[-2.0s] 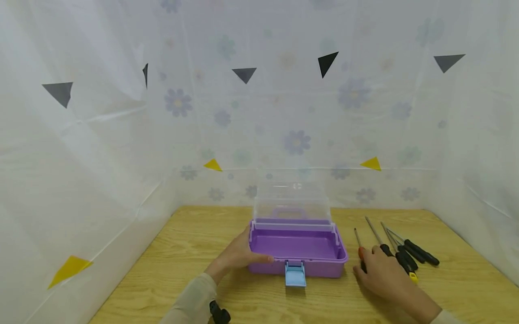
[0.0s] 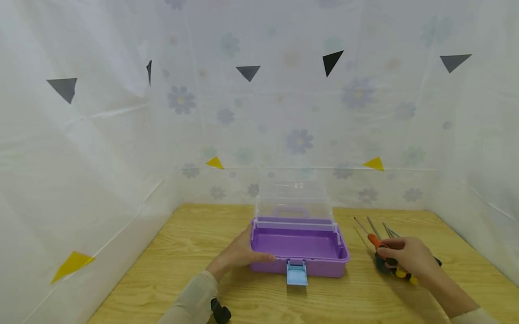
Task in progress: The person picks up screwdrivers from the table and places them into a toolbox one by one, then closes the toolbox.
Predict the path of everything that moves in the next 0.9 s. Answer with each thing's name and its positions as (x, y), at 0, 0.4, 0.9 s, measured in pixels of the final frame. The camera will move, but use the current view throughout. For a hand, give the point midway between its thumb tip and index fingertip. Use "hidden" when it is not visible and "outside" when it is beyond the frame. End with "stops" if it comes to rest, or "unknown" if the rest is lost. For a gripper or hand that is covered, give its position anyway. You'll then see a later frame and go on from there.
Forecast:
orange-handled screwdriver: (374, 239) (378, 232) (376, 224)
right hand: (381, 246) (393, 239) (398, 231)

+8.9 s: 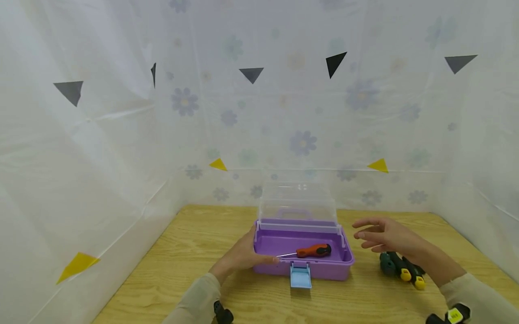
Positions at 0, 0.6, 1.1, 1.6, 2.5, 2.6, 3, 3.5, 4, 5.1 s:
right hand: (359, 229) (365, 233) (367, 237) (371, 241) (376, 252) (376, 253) (378, 258) (379, 268) (380, 271) (382, 263)

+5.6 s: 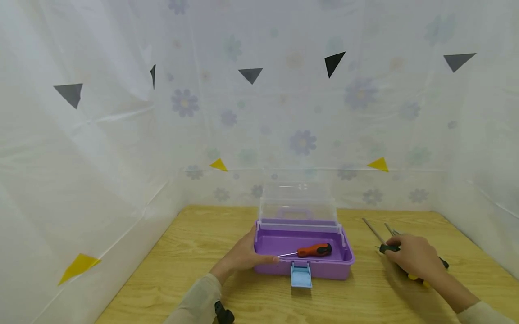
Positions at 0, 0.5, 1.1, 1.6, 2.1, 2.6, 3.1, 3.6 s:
stubby green screwdriver: (388, 249) (387, 239) (381, 238) (376, 234) (369, 235) (362, 235) (352, 236) (340, 238)
right hand: (388, 249) (392, 237) (386, 234) (384, 229) (375, 230) (369, 229) (357, 229) (344, 230)

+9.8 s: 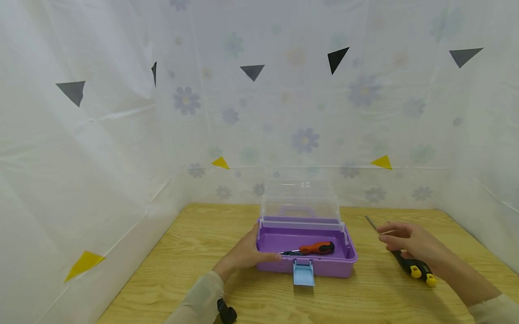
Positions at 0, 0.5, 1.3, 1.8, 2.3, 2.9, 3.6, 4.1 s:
long black and yellow screwdriver: (396, 252) (396, 252) (396, 252) (396, 252) (395, 250) (393, 248) (395, 245) (395, 238)
right hand: (383, 234) (391, 236) (402, 244) (402, 253) unknown

